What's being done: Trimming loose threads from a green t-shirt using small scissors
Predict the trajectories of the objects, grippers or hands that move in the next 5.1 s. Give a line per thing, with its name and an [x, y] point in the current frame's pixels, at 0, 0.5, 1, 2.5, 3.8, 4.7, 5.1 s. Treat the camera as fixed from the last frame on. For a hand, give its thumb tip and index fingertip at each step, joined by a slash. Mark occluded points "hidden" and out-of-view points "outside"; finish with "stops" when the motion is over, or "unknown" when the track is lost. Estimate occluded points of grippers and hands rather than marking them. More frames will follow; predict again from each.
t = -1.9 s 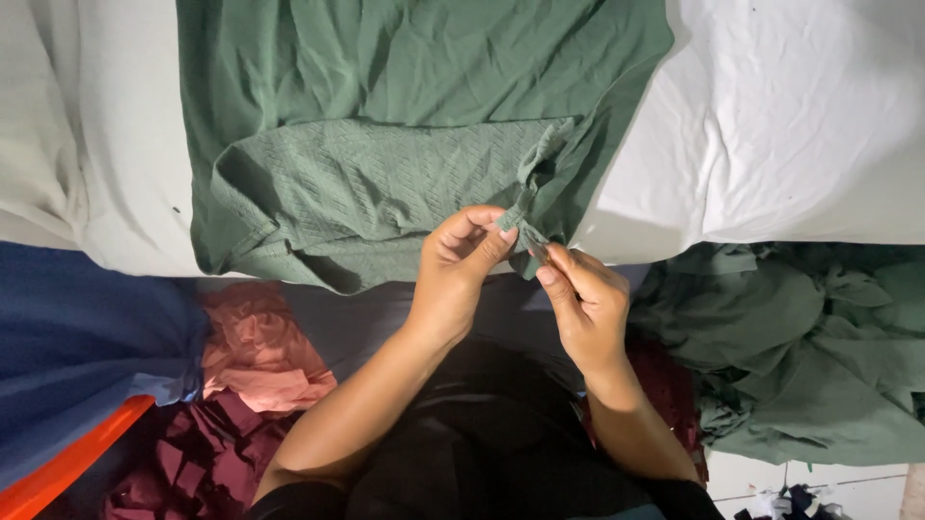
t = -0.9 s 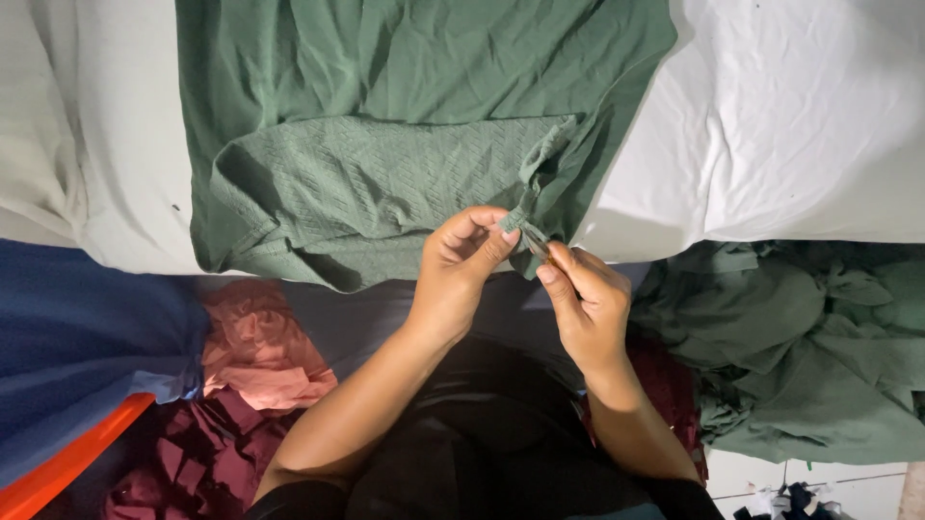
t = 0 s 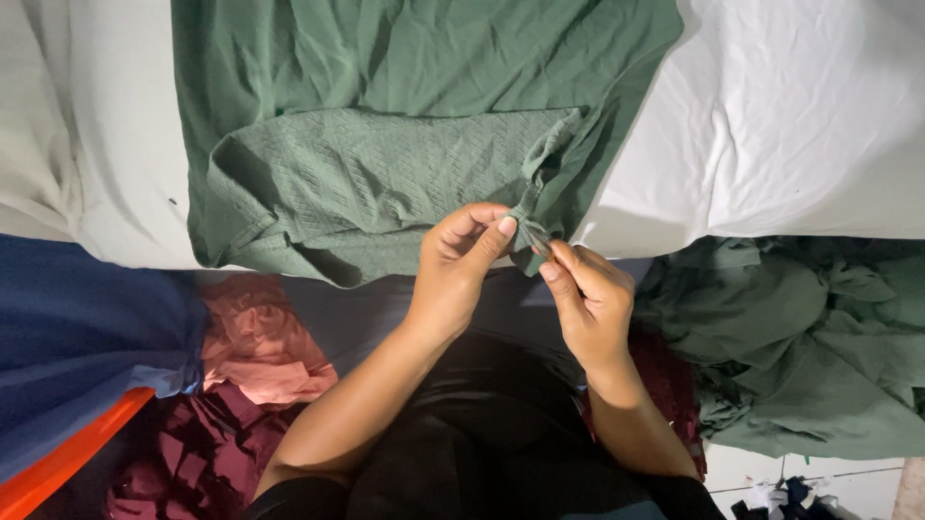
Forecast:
small yellow-handled scissors: [549, 256] [549, 255] [548, 255] [549, 255] [542, 251] [595, 229] [592, 195]
left hand: [510, 220]/[515, 217] [508, 221]/[513, 216] [510, 222]/[517, 217] [516, 221]/[519, 216] [509, 216]/[515, 213] [497, 186]/[504, 163] [502, 189]/[500, 147]
right hand: [545, 259]/[545, 240] [544, 261]/[548, 241] [545, 264]/[547, 241] [545, 260]/[547, 239] [539, 258]/[540, 236] [589, 239]/[594, 215] [582, 202]/[594, 175]

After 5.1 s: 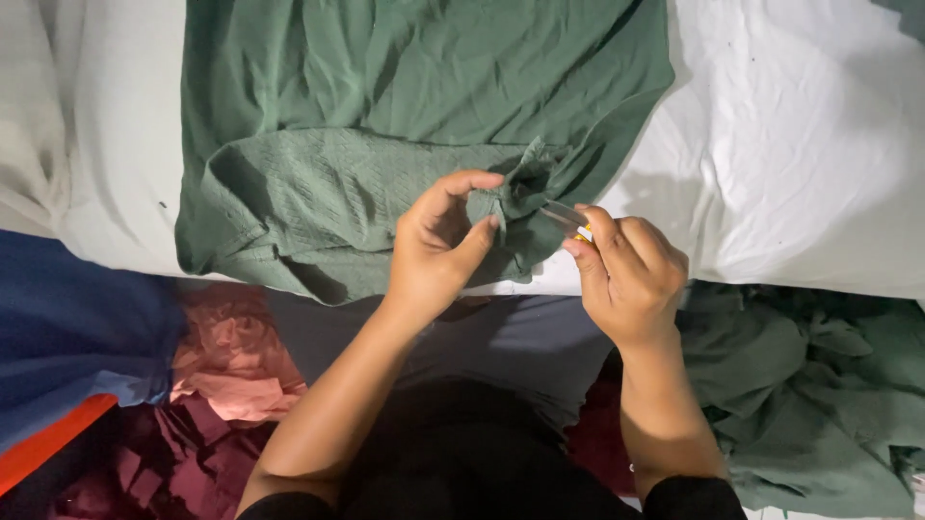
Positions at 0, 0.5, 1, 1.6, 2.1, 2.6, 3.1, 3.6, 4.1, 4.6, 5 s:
green t-shirt: [405, 136] [403, 136] [406, 137] [419, 139] stops
small yellow-handled scissors: [581, 231] [568, 234] [555, 235] [518, 270] [516, 274] [529, 280] [538, 286] stops
left hand: [494, 218]/[495, 178] [508, 224]/[489, 210] [497, 228]/[484, 222] [450, 222]/[444, 224] [470, 247]/[469, 247] [481, 261]/[483, 263] [481, 247]/[492, 258] stops
right hand: [572, 238]/[584, 212] [561, 242]/[568, 216] [548, 242]/[555, 211] [508, 280]/[526, 254] [502, 282]/[522, 258] [519, 286]/[538, 266] [528, 294]/[546, 274] stops

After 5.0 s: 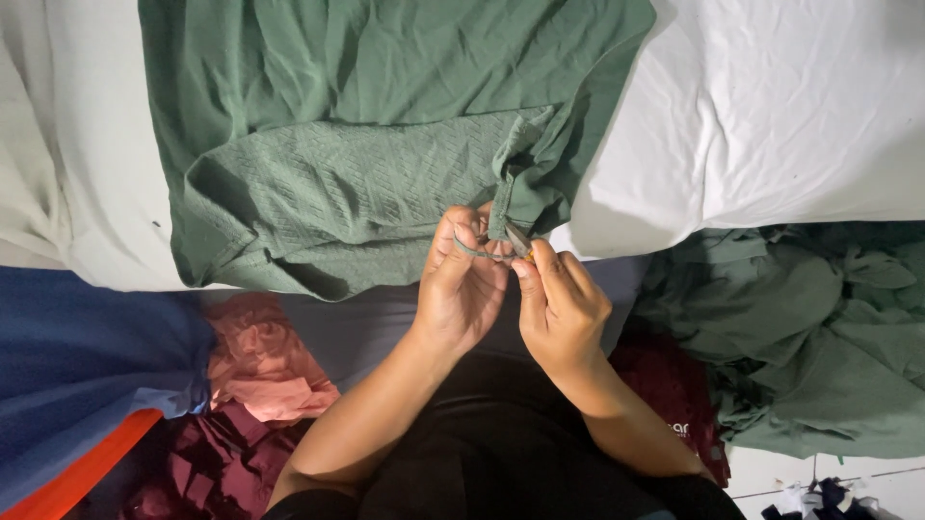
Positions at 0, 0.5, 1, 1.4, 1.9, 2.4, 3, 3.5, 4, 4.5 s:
left hand: [463, 227]/[476, 234] [457, 225]/[469, 237] [457, 226]/[465, 231] [488, 227]/[478, 219] [495, 235]/[495, 215] [499, 228]/[488, 206] stops

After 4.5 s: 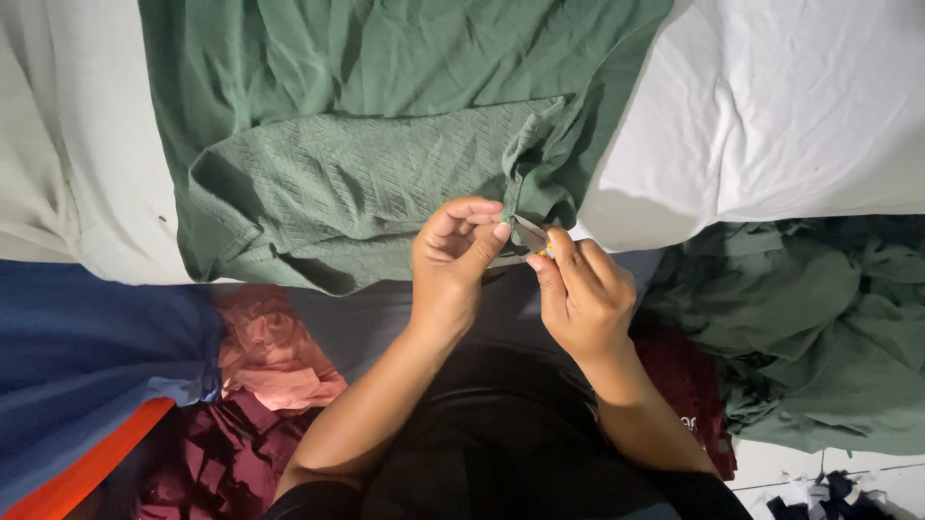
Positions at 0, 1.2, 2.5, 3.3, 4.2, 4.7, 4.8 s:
small yellow-handled scissors: [546, 246] [539, 239] [533, 241] [536, 247] [524, 261] stops
left hand: [506, 224]/[492, 205] [510, 228]/[488, 210] [479, 215]/[475, 222] [477, 223]/[476, 231] [464, 218]/[467, 226] stops
right hand: [536, 255]/[547, 234] [527, 247]/[542, 222] [524, 251]/[536, 226] [528, 257]/[539, 231] [537, 263]/[513, 264] [530, 245]/[510, 275] [529, 247]/[501, 271]

